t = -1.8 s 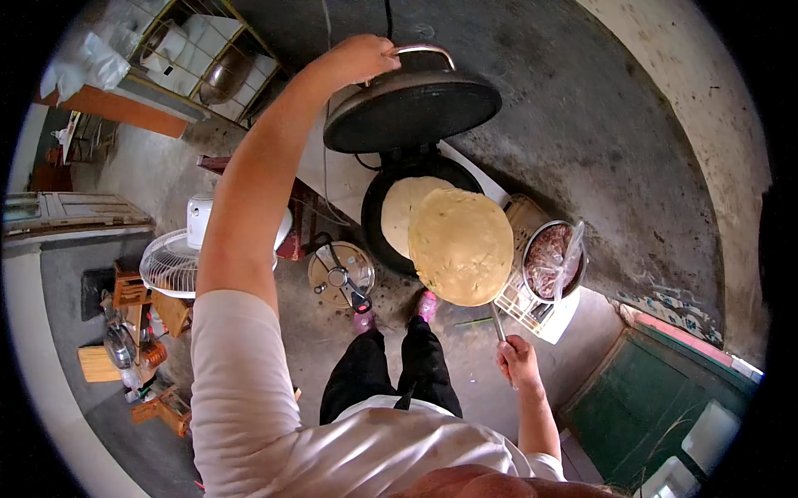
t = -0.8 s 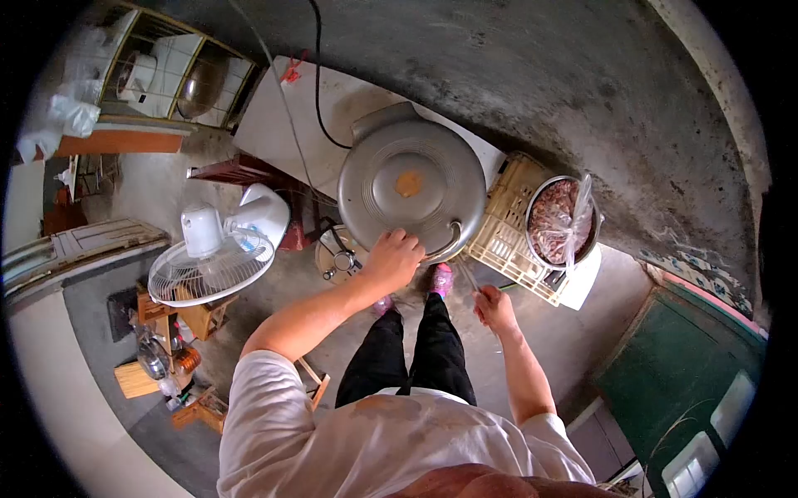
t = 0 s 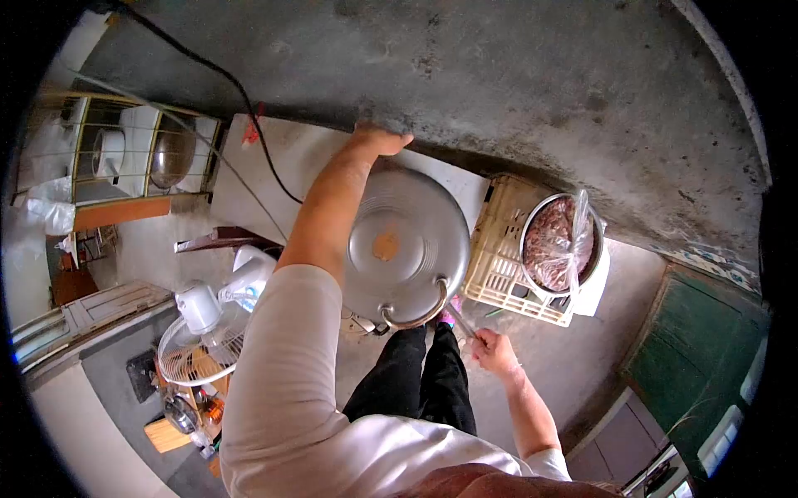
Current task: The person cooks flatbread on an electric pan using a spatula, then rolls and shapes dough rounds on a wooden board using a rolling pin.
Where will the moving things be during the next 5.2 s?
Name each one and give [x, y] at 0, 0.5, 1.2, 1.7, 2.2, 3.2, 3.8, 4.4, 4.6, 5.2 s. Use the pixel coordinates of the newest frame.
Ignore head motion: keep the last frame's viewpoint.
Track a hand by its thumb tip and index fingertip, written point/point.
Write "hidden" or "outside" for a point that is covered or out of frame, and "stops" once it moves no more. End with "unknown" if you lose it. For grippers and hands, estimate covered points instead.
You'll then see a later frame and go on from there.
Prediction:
round electric pan lid: [391, 245] [391, 245] [391, 245] [391, 245] [390, 245] [316, 144] [301, 125] [299, 133] stops
long metal spatula: [454, 312] [453, 316] [452, 317] [453, 316] [454, 316] [454, 325] [460, 327] [489, 334] [508, 340] [507, 335]
large yellow scallion flatbread: hidden hidden hidden hidden hidden [392, 262] [400, 262] [442, 262] [461, 260] [454, 247]
pale round flatbread: [328, 281] [328, 281] [328, 281] [328, 281] [328, 281] [328, 281] [328, 281] [328, 281] [381, 250] [387, 255]
left hand: [408, 135]/[393, 115] [412, 144]/[394, 126] [415, 148]/[395, 132] [416, 151]/[395, 137] [424, 315]/[414, 300] [251, 113]/[243, 117] [225, 78]/[226, 91] [288, 255]/[291, 241] [369, 271]/[380, 252] [410, 268]/[405, 237]
right hand: [470, 340]/[474, 348] [468, 344]/[471, 347] [467, 343]/[470, 347] [468, 344]/[472, 349] [469, 341]/[472, 350] [470, 348]/[472, 356] [474, 351]/[479, 363] [501, 373]/[502, 382] [516, 378]/[515, 387] [515, 374]/[515, 384]

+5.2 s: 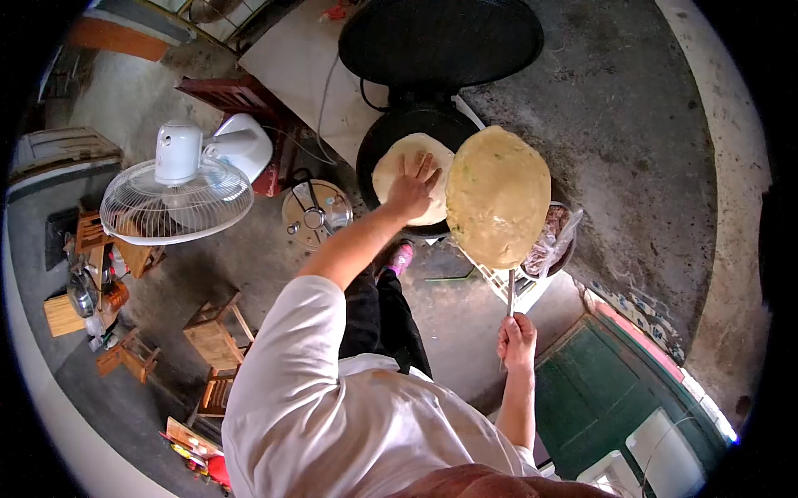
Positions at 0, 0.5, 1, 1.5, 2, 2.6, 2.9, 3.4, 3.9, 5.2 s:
long metal spatula: [511, 283] [508, 273] [491, 267] [437, 254] [497, 282] [508, 306] [511, 309] [513, 311] [511, 307] [468, 257]
large yellow scallion flatbread: [497, 197] [497, 194] [486, 192] [440, 191] [501, 223] [518, 233] [529, 234] [534, 242] [530, 239] [445, 176]
pale round flatbread: [414, 179] [421, 170] [405, 170] [405, 170] [405, 170] [428, 173] [428, 173] [432, 173] [424, 156] hidden
left hand: [429, 199]/[438, 172] [417, 178]/[417, 154] [433, 257]/[432, 254] [446, 280]/[452, 271] [393, 183]/[392, 180] [421, 131]/[415, 124] [416, 129]/[412, 123] [442, 156]/[448, 146] [441, 199]/[445, 189] [376, 240]/[373, 225]
right hand: [508, 318]/[506, 327] [506, 312]/[503, 322] [492, 301]/[490, 312] [438, 293]/[436, 290] [491, 324]/[491, 329] [495, 346]/[495, 351] [497, 348]/[495, 353] [498, 353]/[497, 356] [497, 348]/[497, 352] [471, 296]/[470, 299]

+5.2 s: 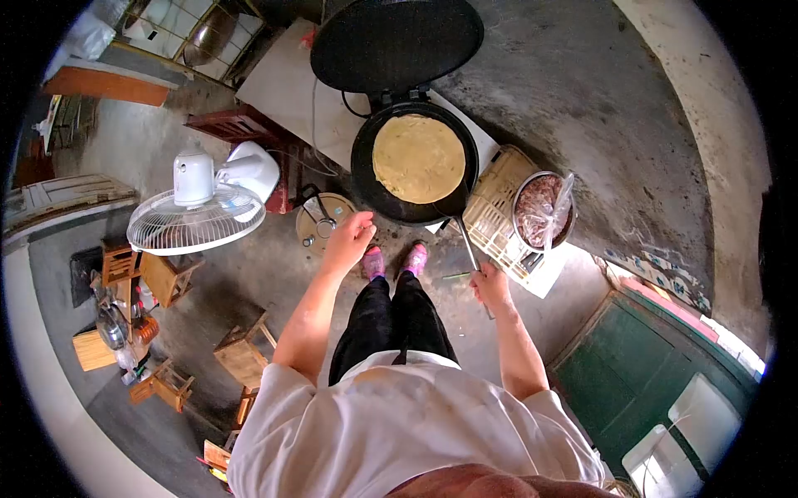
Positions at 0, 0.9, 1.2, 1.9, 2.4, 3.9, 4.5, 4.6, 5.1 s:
round electric pan lid: [397, 45] [397, 45] [397, 45] [397, 45] [397, 45] [397, 45] [399, 51] [416, 73] [419, 160]
long metal spatula: [465, 237] [449, 226] [448, 238] [459, 250] [484, 223] [457, 251] [548, 298] [556, 305] [552, 386]
left hand: [372, 228]/[368, 217] [336, 256]/[334, 243] [322, 263]/[320, 249] [324, 260]/[323, 246] [318, 261]/[318, 246] [357, 91]/[354, 78] outside [400, 25]/[386, 27] [428, 223]/[427, 217]
right hand: [475, 273]/[474, 277] [456, 246]/[452, 251] [456, 257]/[453, 263] [465, 273]/[461, 270] [493, 265]/[496, 241] [458, 275]/[449, 271] [515, 337]/[508, 321] [521, 343]/[516, 327] [500, 415]/[501, 397]

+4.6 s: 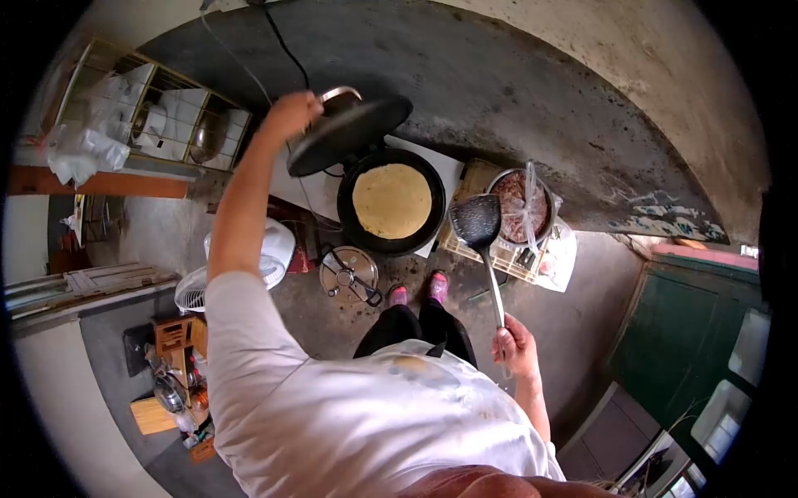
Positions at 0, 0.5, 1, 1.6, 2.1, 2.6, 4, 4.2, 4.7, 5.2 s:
round electric pan lid: [350, 134] [392, 199] [392, 188] [392, 188] [392, 188] [392, 188] [392, 188] [392, 188] [392, 188] hidden
long metal spatula: [493, 281] [516, 360] outside outside outside outside outside hidden hidden hidden
left hand: [318, 107]/[312, 110] [411, 249]/[410, 245] [425, 244]/[421, 232] [536, 367]/[527, 364] [587, 470]/[588, 466] [561, 477]/[561, 471] outside outside outside [297, 495]/[301, 493]
right hand: [501, 331]/[497, 318] [496, 404]/[497, 387] [493, 481]/[500, 468] outside outside outside outside outside outside/[313, 492] [231, 477]/[231, 471]

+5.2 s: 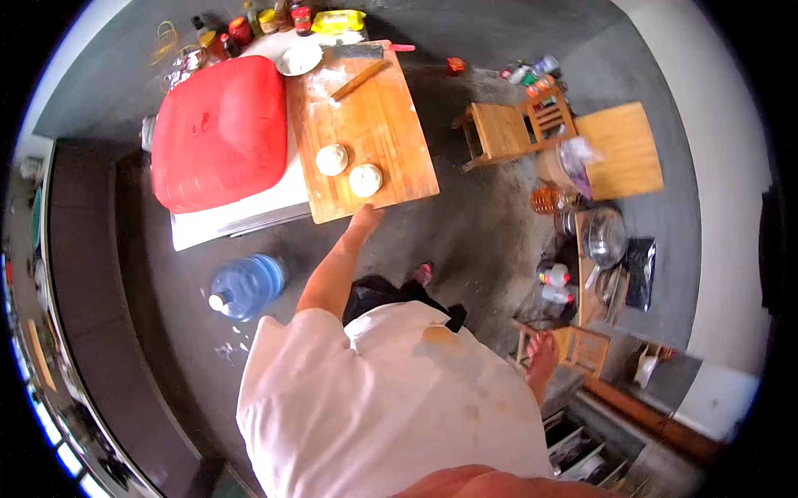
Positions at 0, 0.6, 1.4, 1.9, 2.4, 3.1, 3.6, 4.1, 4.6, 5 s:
white dough round: [365, 181] [367, 186] [329, 94] [314, 88] [314, 93] [317, 91] [308, 95] [312, 106] stops
wooden rolling pin: [360, 78] [360, 78] [360, 91] [384, 88] stops
left hand: [382, 212]/[374, 209] [353, 191]/[356, 200] [324, 107]/[322, 113] [321, 85]/[302, 88] [320, 86]/[300, 96] [315, 100]/[296, 108] [311, 99]/[308, 107] [328, 99]/[303, 106] [314, 99]/[293, 110] [309, 115]/[301, 121]
right hand: [550, 337]/[546, 332] [528, 132]/[521, 132] [374, 85]/[361, 87] [390, 84]/[379, 86] stops

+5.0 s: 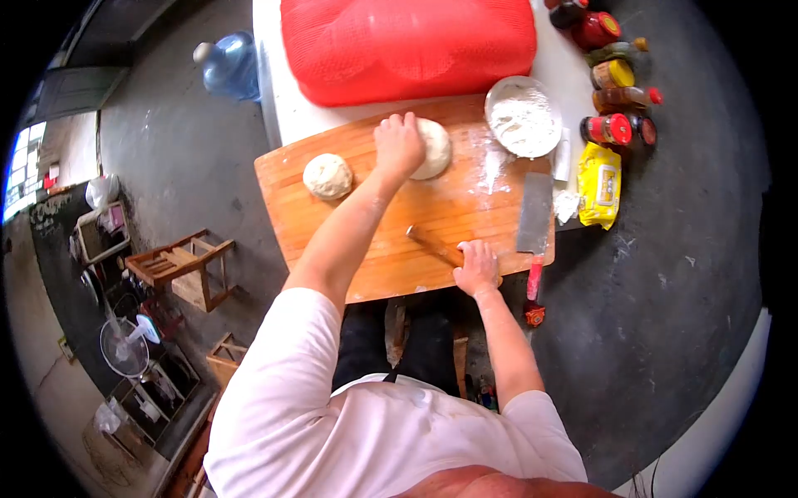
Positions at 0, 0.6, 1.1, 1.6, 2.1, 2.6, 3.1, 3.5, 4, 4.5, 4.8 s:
white dough round: [421, 148] [361, 232] stops
white dough round: [328, 177] [328, 177] [466, 190] [501, 175] [504, 169] [456, 173] [449, 161] [449, 159] [455, 171] [437, 157] [442, 161]
wooden rolling pin: [454, 255] [450, 277] stops
left hand: [417, 138]/[409, 125] [315, 178]/[310, 179] [460, 185]/[454, 171] [513, 206]/[526, 176] [520, 199]/[525, 165] [452, 153]/[422, 133] [467, 187]/[469, 150] [474, 178]/[469, 139] [458, 147]/[439, 138] [425, 146]/[398, 121] [462, 167]/[434, 134]
right hand: [462, 265]/[463, 246] [459, 278]/[452, 268] stops

